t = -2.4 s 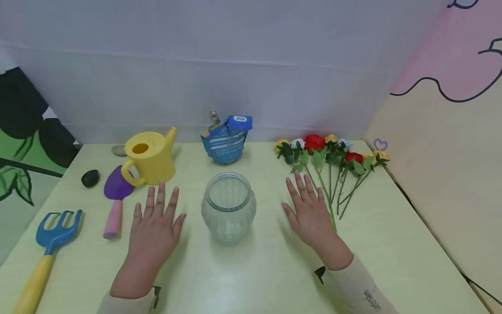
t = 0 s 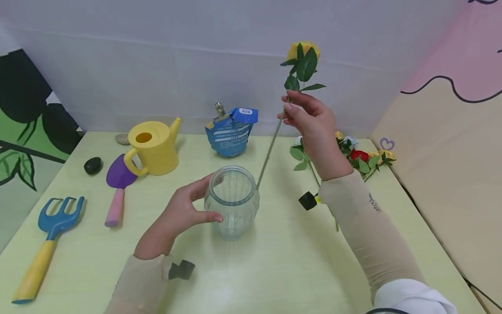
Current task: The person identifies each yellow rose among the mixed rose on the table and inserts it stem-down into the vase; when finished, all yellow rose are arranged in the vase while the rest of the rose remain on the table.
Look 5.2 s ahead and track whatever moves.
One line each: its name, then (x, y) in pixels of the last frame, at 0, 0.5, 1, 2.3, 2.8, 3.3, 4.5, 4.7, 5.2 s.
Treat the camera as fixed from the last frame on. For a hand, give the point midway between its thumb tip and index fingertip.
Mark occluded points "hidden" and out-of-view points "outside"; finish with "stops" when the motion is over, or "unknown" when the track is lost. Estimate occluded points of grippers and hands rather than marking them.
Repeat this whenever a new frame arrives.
yellow rose: (290, 94) (252, 133) (235, 165) (234, 161) stops
yellow rose: (339, 147) (339, 147) (339, 147) (339, 147) (339, 147) (339, 147) (336, 155) (333, 148) (307, 119)
right hand: (278, 102) (239, 148) (244, 177) (243, 157) (308, 133) (329, 158) (327, 150) (325, 144) (307, 119)

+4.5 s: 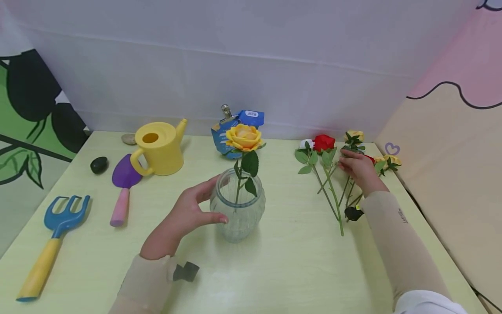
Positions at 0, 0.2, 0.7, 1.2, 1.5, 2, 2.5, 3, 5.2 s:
yellow rose: (344, 160) (342, 152) (326, 124) (328, 112) (306, 130) (280, 146) (253, 173) (257, 175) (259, 175)
right hand: (332, 154) (330, 147) (315, 122) (303, 126) (279, 148) (258, 173) (261, 183) (253, 179) unknown

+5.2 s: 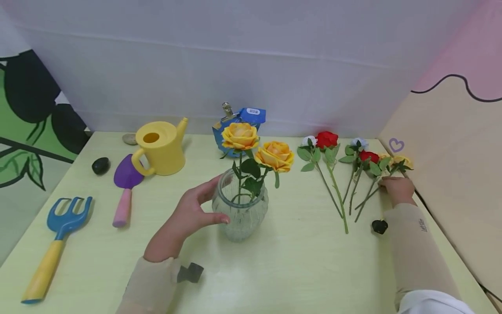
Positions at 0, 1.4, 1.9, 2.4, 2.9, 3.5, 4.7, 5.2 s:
yellow rose: hidden (412, 125) (372, 140) (317, 172) (279, 174) (262, 158) (259, 170) (259, 170)
yellow rose: (391, 174) (391, 174) (391, 174) (391, 174) (391, 174) (391, 174) (391, 174) (379, 183)

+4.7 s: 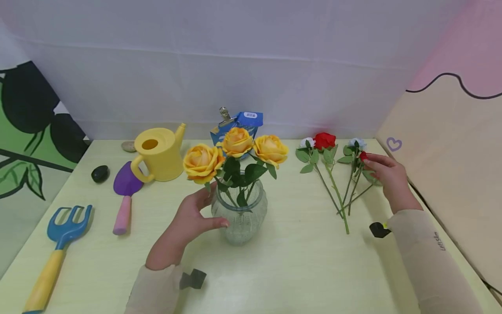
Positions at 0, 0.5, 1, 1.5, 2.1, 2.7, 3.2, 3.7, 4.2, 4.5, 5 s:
yellow rose: (373, 184) (375, 182) (370, 184) (379, 185) (389, 168) (358, 140) hidden (303, 156) (267, 170) (255, 159) (251, 165)
right hand: (357, 157) (364, 175) (362, 179) (370, 180) (383, 163) (360, 131) (330, 126) (293, 162) (257, 179) (248, 170) (249, 168)

